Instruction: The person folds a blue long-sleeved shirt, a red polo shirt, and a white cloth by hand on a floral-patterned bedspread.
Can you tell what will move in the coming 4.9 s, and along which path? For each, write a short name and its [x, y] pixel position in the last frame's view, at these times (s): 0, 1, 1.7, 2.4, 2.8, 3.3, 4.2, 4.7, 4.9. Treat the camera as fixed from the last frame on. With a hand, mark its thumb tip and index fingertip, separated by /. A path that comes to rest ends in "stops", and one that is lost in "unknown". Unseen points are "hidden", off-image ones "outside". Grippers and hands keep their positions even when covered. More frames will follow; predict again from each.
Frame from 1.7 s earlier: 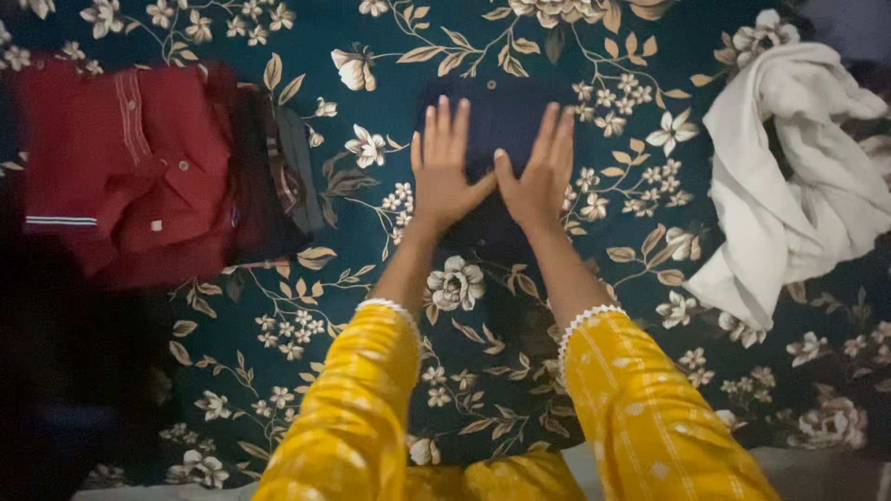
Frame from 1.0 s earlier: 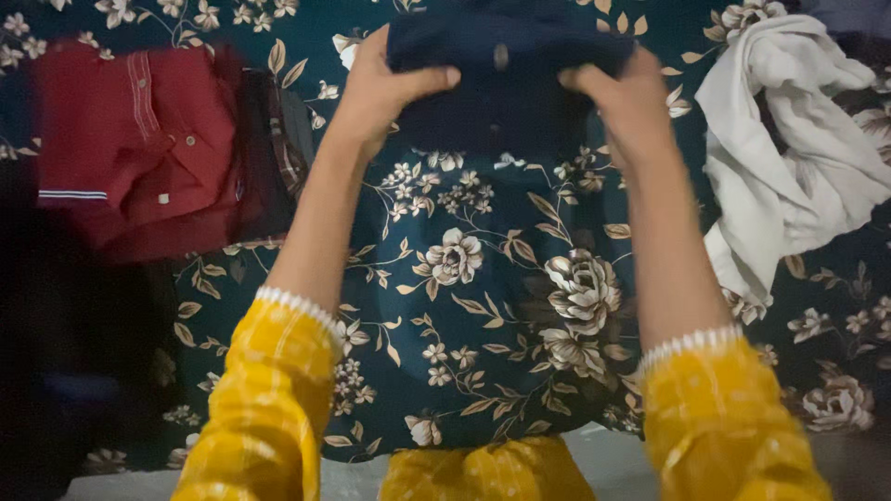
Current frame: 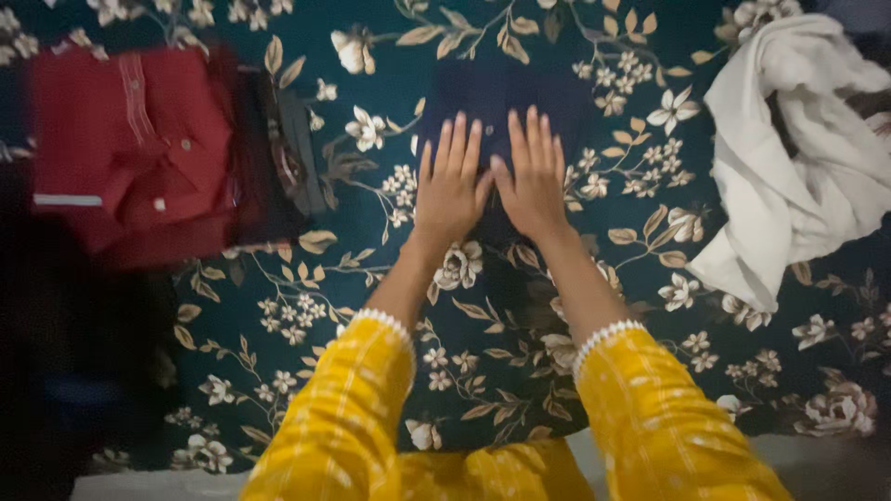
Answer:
navy blue shirt: [501, 142] [505, 169] [480, 411] outside outside outside outside outside outside
left hand: [492, 174]/[475, 126] [484, 160]/[465, 151] [370, 384]/[374, 307] outside outside outside outside outside outside
right hand: [497, 164]/[516, 119] [531, 163]/[548, 155] [582, 390]/[568, 321] outside outside outside outside outside outside

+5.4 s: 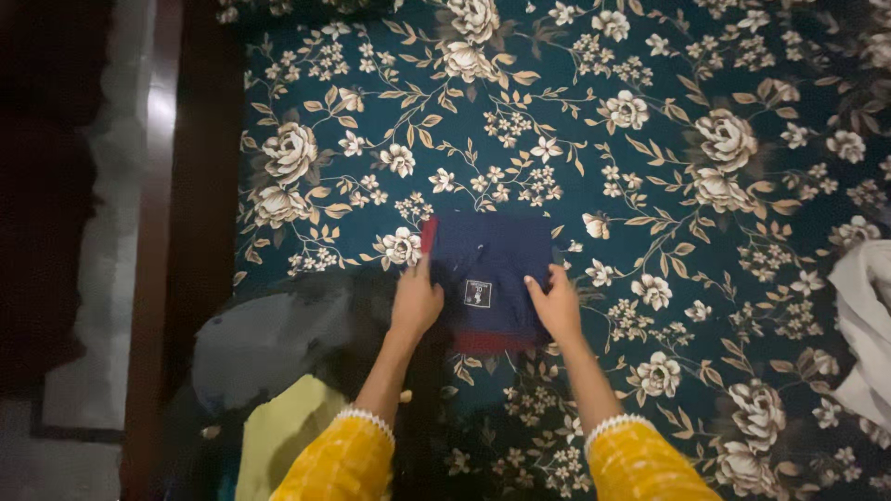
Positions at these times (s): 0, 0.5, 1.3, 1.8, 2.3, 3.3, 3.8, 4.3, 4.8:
navy blue shirt: [491, 273] [487, 246] [474, 254] stops
left hand: [439, 278]/[426, 243] [484, 262]/[482, 230] [483, 263]/[479, 235] [481, 266]/[477, 237] [473, 258]/[458, 226] [540, 495]/[513, 437] outside outside outside
right hand: [528, 276]/[551, 262] [488, 265]/[494, 233] [488, 267]/[494, 237] [487, 268]/[492, 237] [478, 263]/[497, 230] [551, 449]/[582, 399] outside/[608, 486] outside outside

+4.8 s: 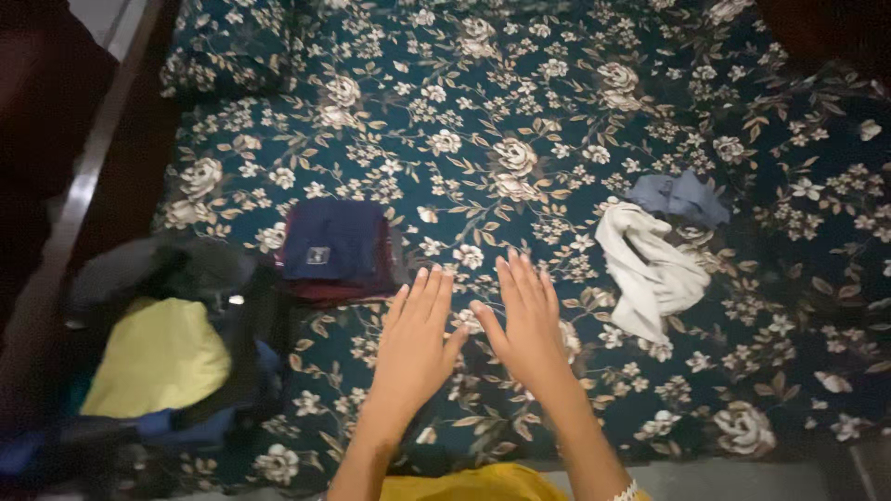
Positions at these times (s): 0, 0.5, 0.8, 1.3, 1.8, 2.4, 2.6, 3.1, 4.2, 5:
white cloth: [650, 270] [650, 270] [650, 270] [650, 270] [650, 270] [650, 270] [650, 270] [650, 270] [629, 253] [625, 273]
left hand: [465, 330]/[445, 273] [518, 321]/[498, 268] [511, 331]/[495, 272] [515, 347]/[508, 287] [615, 313]/[600, 258] [699, 302]/[684, 248] [698, 309]/[685, 254] [703, 341]/[695, 284] [637, 308]/[616, 278] [614, 293]/[606, 300]
right hand: [477, 308]/[502, 262] [522, 304]/[545, 253] [514, 312]/[539, 264] [522, 333]/[554, 285] [626, 302]/[650, 255] [712, 285]/[733, 235] [718, 291]/[746, 242] [743, 332]/[777, 290] [643, 289]/[652, 265] [650, 301]/[641, 289]

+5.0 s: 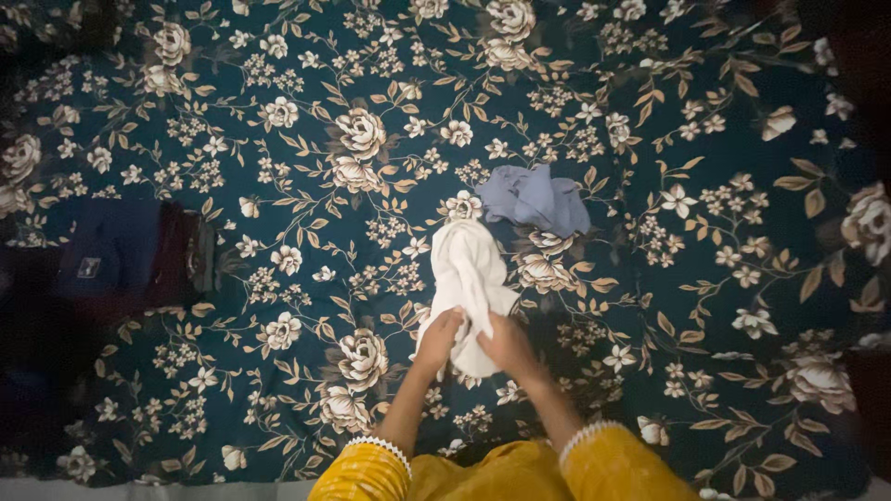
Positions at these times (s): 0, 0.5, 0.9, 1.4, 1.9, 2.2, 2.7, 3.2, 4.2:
white cloth: [468, 292] [471, 322] [446, 329] [404, 325] [340, 369] [290, 370] [283, 349] [300, 317] [277, 230]
left hand: [457, 313]/[461, 314] [464, 320]/[472, 312] [430, 325]/[440, 303] [419, 353]/[409, 316] [311, 365]/[332, 353] [241, 372]/[268, 346] [239, 373]/[256, 339] [221, 319]/[231, 313] [272, 289]/[253, 284]
right hand: [479, 331]/[478, 315] [491, 398]/[480, 378] [514, 385]/[514, 358] [467, 366]/[482, 327] [377, 331]/[380, 327] [332, 334]/[329, 339] [336, 313]/[330, 308] [319, 271]/[315, 271] [353, 251]/[356, 238]

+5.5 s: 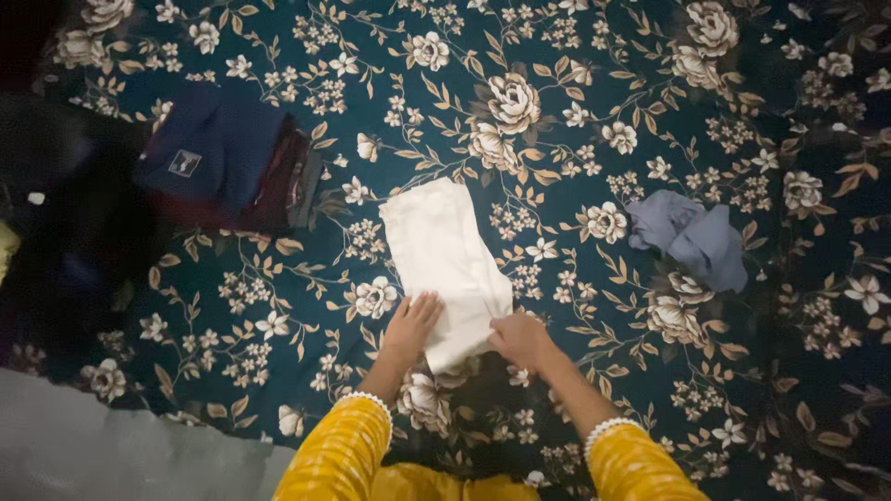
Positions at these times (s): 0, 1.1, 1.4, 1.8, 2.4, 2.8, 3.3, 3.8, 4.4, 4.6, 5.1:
white cloth: [445, 271] [450, 219] [448, 225] [462, 222] [497, 322] [261, 297] outside [167, 140] [144, 140] [159, 134] [154, 141]
left hand: [423, 351]/[440, 303] [454, 257]/[444, 208] [441, 227]/[414, 189] [452, 214]/[432, 205] [416, 305]/[424, 280] [253, 279]/[284, 254] [63, 185]/[104, 174] [168, 146]/[154, 122] [226, 184]/[224, 147] [231, 177]/[226, 138] [217, 191]/[167, 163]
right hand: [496, 334]/[503, 336] [454, 259]/[463, 228] [477, 270]/[514, 262] [509, 261]/[487, 263] [582, 299]/[553, 284] [440, 279]/[431, 263] [239, 205]/[253, 188] [281, 172]/[297, 171] [233, 182]/[241, 144] [241, 182]/[251, 143] [248, 197]/[284, 165]

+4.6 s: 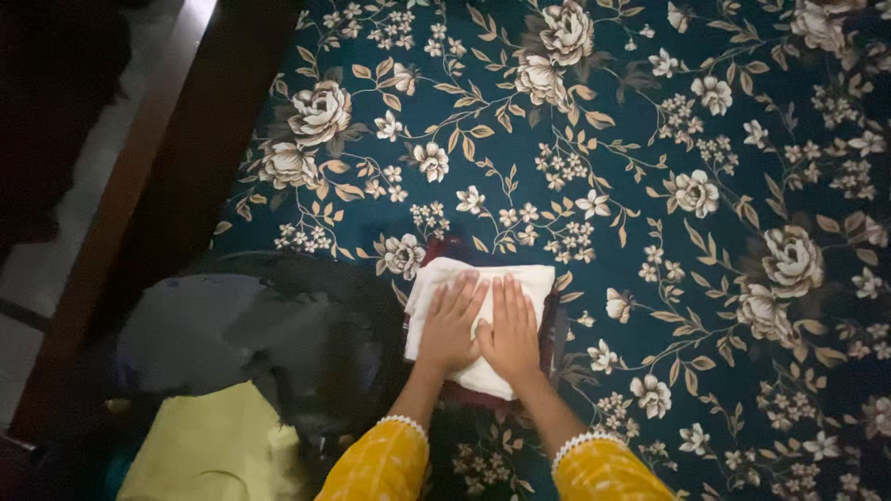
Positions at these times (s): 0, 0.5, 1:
left hand: [483, 325]/[483, 282] [466, 339]/[420, 306] [625, 466]/[597, 410]
right hand: [483, 323]/[499, 282] [502, 350]/[537, 312] [675, 460]/[718, 417]

